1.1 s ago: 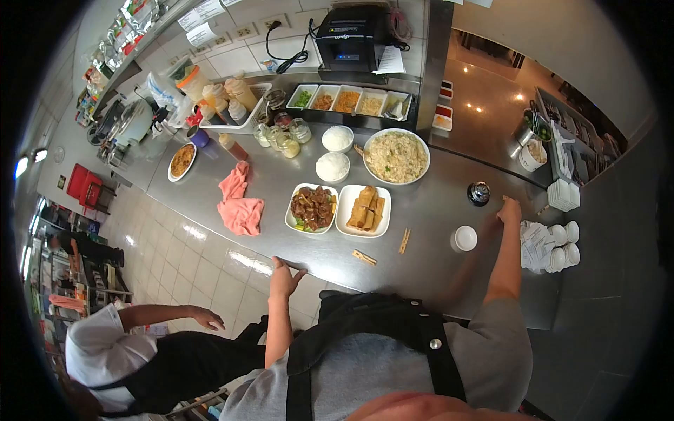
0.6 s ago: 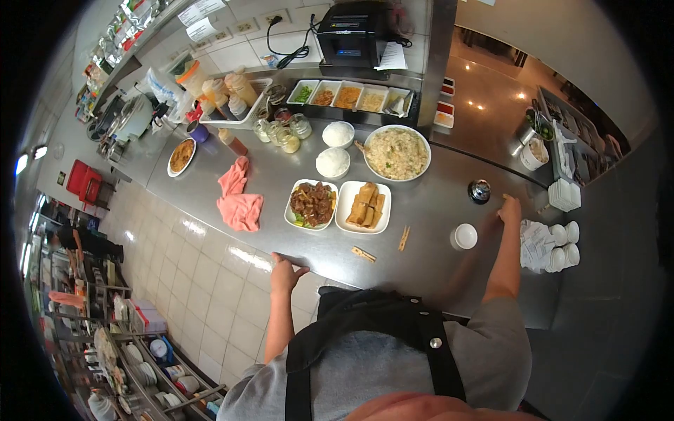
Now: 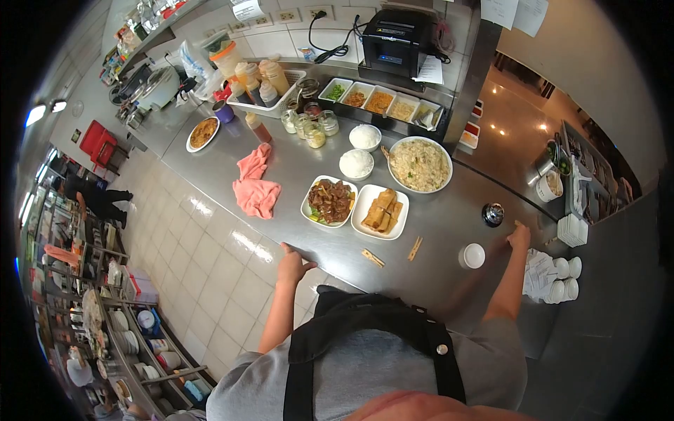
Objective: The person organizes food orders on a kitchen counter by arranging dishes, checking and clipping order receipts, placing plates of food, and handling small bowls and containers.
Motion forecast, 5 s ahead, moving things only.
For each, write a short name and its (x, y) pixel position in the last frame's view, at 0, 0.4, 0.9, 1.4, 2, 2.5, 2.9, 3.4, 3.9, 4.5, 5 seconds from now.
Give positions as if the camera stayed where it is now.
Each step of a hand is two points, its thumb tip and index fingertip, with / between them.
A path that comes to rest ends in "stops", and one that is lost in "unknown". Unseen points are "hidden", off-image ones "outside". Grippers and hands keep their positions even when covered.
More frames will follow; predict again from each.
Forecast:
stack of small white bowls: hidden hidden (600, 185) (600, 185) (547, 216) (527, 228) (505, 214) (404, 252) (292, 262) (239, 256) (151, 269)
stack of small white bowls: hidden hidden (609, 183) (609, 183) (609, 183) (609, 183) (609, 183) (555, 219) (542, 220) (473, 211) (163, 204)
left hand: (316, 267)/(295, 256) (316, 267)/(296, 258) (316, 268)/(300, 258) (318, 266)/(293, 254) (312, 266)/(288, 247) (361, 256)/(354, 237) (457, 248)/(459, 214) (358, 259)/(372, 245) (281, 277)/(291, 257) (261, 264)/(272, 242) (181, 280)/(190, 265)
right hand: (509, 240)/(518, 227) (509, 240)/(517, 230) (512, 235)/(516, 220) (537, 231)/(536, 235) (547, 217)/(546, 217) (529, 238)/(527, 235) (510, 228)/(505, 221) (551, 217)/(548, 221) (540, 231)/(533, 215) (497, 232)/(487, 205) (240, 192)/(240, 183)

